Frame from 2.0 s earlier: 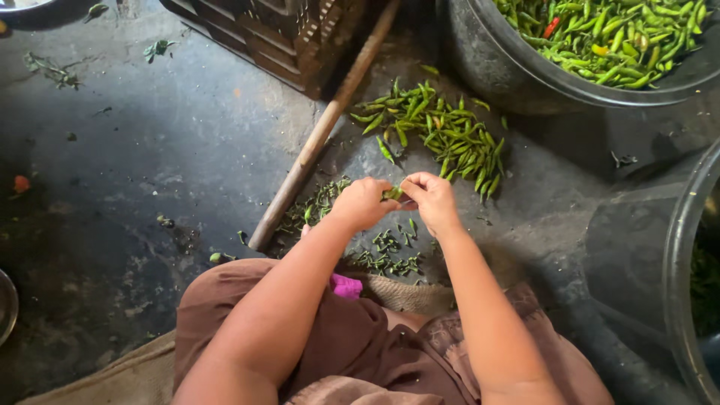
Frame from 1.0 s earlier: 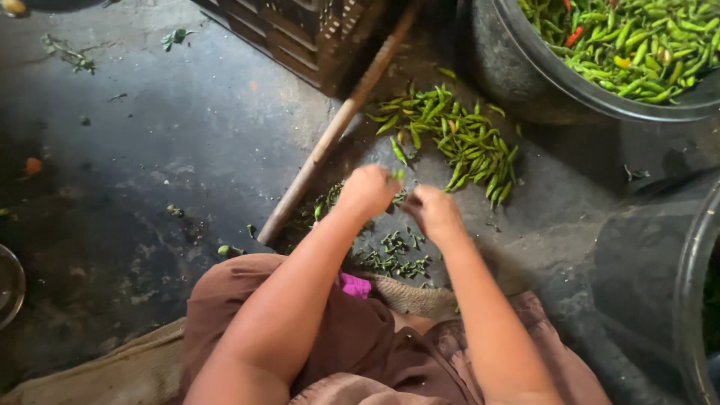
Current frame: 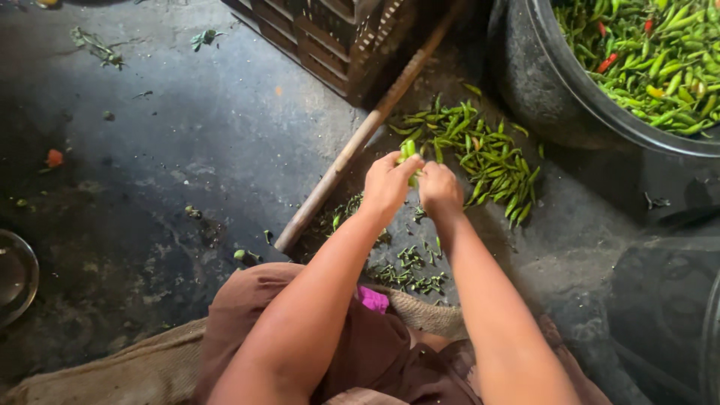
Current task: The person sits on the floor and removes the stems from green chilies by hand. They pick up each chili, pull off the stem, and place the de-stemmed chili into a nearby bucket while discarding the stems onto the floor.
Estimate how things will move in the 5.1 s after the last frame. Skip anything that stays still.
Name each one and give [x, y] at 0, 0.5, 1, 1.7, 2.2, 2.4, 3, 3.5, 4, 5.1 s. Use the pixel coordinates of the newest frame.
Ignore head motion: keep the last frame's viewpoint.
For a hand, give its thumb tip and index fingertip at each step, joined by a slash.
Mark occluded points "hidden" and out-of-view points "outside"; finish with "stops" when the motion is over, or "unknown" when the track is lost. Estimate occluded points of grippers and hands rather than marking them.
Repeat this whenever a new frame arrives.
bunch of green chilies: [408, 154] [425, 176] [424, 179] [421, 168] [425, 173] [427, 173] [428, 170] [423, 172] [429, 171] [430, 172]
short green chili: hidden hidden hidden [457, 186] [455, 184] [459, 215] [457, 217] hidden hidden hidden
left hand: [417, 157]/[418, 162] [433, 189]/[419, 191] [431, 184]/[421, 191] [430, 172]/[422, 181] [435, 179]/[422, 188] [434, 180]/[423, 189] [434, 177]/[423, 186] [431, 176]/[422, 182] [434, 179]/[424, 182] [437, 180]/[428, 182]
right hand: [416, 170]/[420, 167] [440, 214]/[439, 214] [456, 214]/[454, 207] [463, 206]/[460, 207] [443, 179]/[457, 181] [458, 198]/[453, 202] [444, 205]/[445, 205] [460, 212]/[458, 213] [472, 208]/[471, 205] [466, 213]/[472, 207]

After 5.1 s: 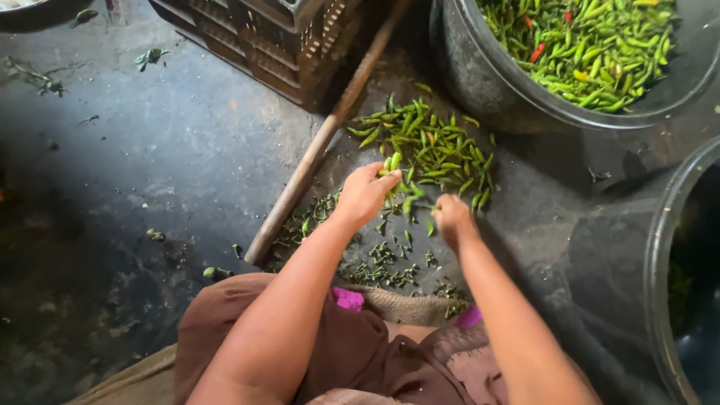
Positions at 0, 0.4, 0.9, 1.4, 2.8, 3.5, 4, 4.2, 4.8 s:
bunch of green chilies: [391, 168] [388, 163] [389, 165] [389, 164] [371, 186] hidden hidden hidden hidden
few green chilies: [434, 207] [446, 210] [438, 221] [431, 231] hidden hidden [407, 253] hidden hidden
left hand: [398, 174]/[391, 177] [395, 171]/[385, 175] [397, 170]/[387, 173] [397, 171]/[387, 176] [382, 179]/[378, 190] [703, 331]/[717, 311] [399, 263]/[390, 257] [388, 279]/[377, 271] [394, 199]/[394, 203]
right hand: [431, 205]/[436, 198] [446, 197]/[442, 196] [410, 210]/[413, 216] [420, 223]/[422, 220] [401, 270]/[398, 264] [423, 234]/[423, 222] [413, 257]/[412, 256] [408, 276]/[408, 273] [419, 194]/[425, 182]

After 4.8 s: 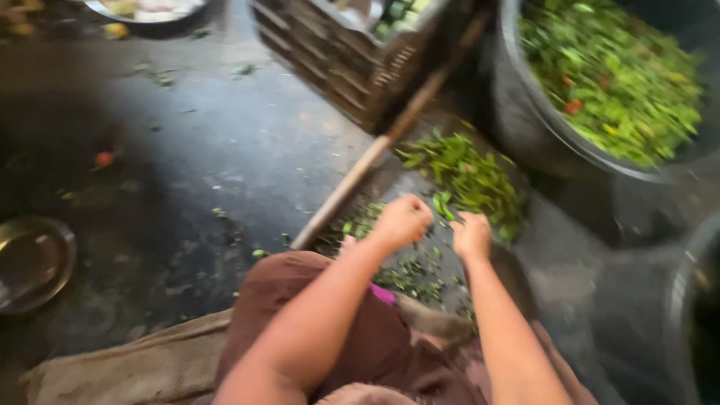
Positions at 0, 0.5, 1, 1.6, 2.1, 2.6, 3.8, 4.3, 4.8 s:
small handful of green chilies: hidden [428, 211] [426, 202] [424, 189] hidden hidden [439, 229] [424, 234] [423, 235]
left hand: [428, 215]/[427, 219] [431, 235]/[432, 225] [427, 256]/[422, 253] [434, 194]/[432, 191] [414, 242]/[409, 238] [423, 247]/[420, 238] [447, 232]/[441, 230] [428, 229]/[433, 233] [439, 255]/[429, 244]
right hand: [449, 217]/[456, 207] [445, 240]/[447, 236] [438, 244]/[435, 251] [414, 231]/[415, 227] [433, 247]/[430, 243] [419, 180]/[416, 175] [450, 254]/[448, 246] [431, 253]/[430, 250] [443, 243]/[444, 242]

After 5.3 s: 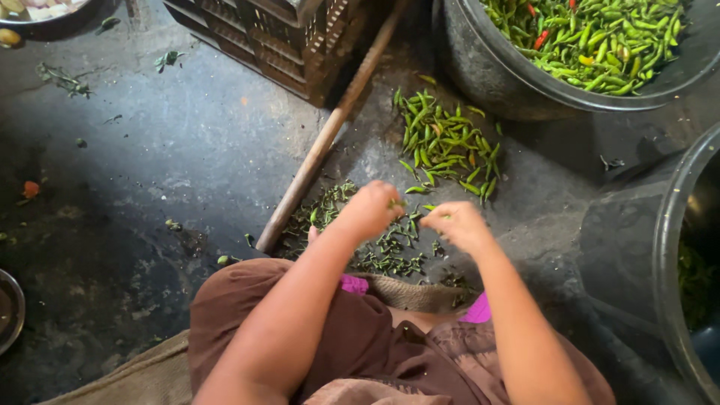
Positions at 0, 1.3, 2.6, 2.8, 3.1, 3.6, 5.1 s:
small handful of green chilies: [396, 204] [402, 206] [409, 153] [413, 154] [399, 155] [397, 176] [423, 198]
left hand: [404, 211]/[398, 203] [404, 215]/[399, 203] [430, 153]/[422, 138] [437, 159]/[424, 133] [414, 163]/[411, 163] [412, 178]/[406, 190] [429, 200]/[423, 190]
right hand: [426, 220]/[428, 222] [427, 214]/[426, 209] [419, 156]/[414, 151] [421, 164]/[421, 158] [422, 186]/[419, 188] [413, 201]/[410, 203] [421, 191]/[405, 195]

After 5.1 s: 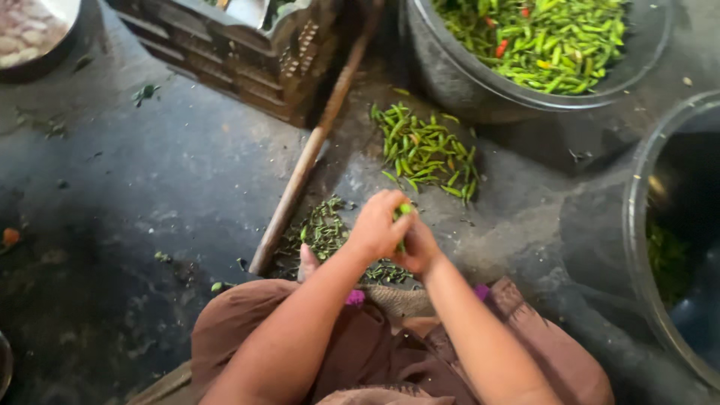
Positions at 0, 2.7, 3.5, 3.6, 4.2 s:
left hand: [410, 215]/[404, 205] [160, 401]/[142, 377] [170, 404]/[148, 382] outside/[152, 389] [165, 127]/[142, 110]
right hand: [402, 205]/[387, 210] [649, 281]/[669, 227] [201, 81]/[175, 55] [306, 104]/[291, 78] [497, 123]/[487, 97]

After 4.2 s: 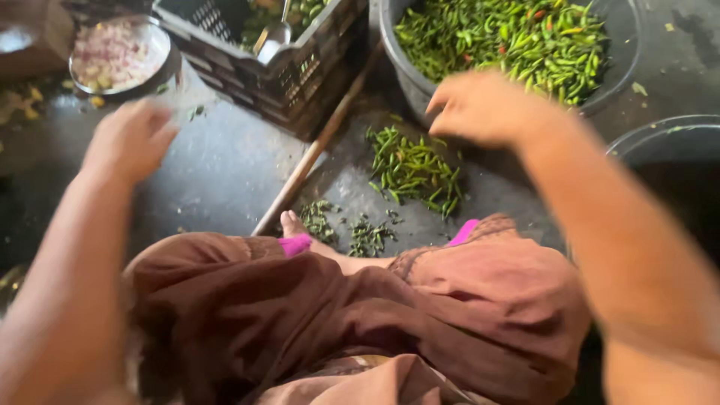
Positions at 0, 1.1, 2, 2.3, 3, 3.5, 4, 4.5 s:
left hand: [181, 126]/[170, 115] [269, 237]/[274, 218] [341, 192]/[341, 190] [352, 197]/[353, 193] [353, 203]/[351, 199] stops
right hand: [437, 133]/[434, 113] [447, 194]/[471, 204] [372, 218]/[378, 212] [397, 196]/[395, 196] [370, 208]/[368, 206] [354, 206]/[353, 204] [361, 202]/[362, 201] [395, 213]/[390, 207]

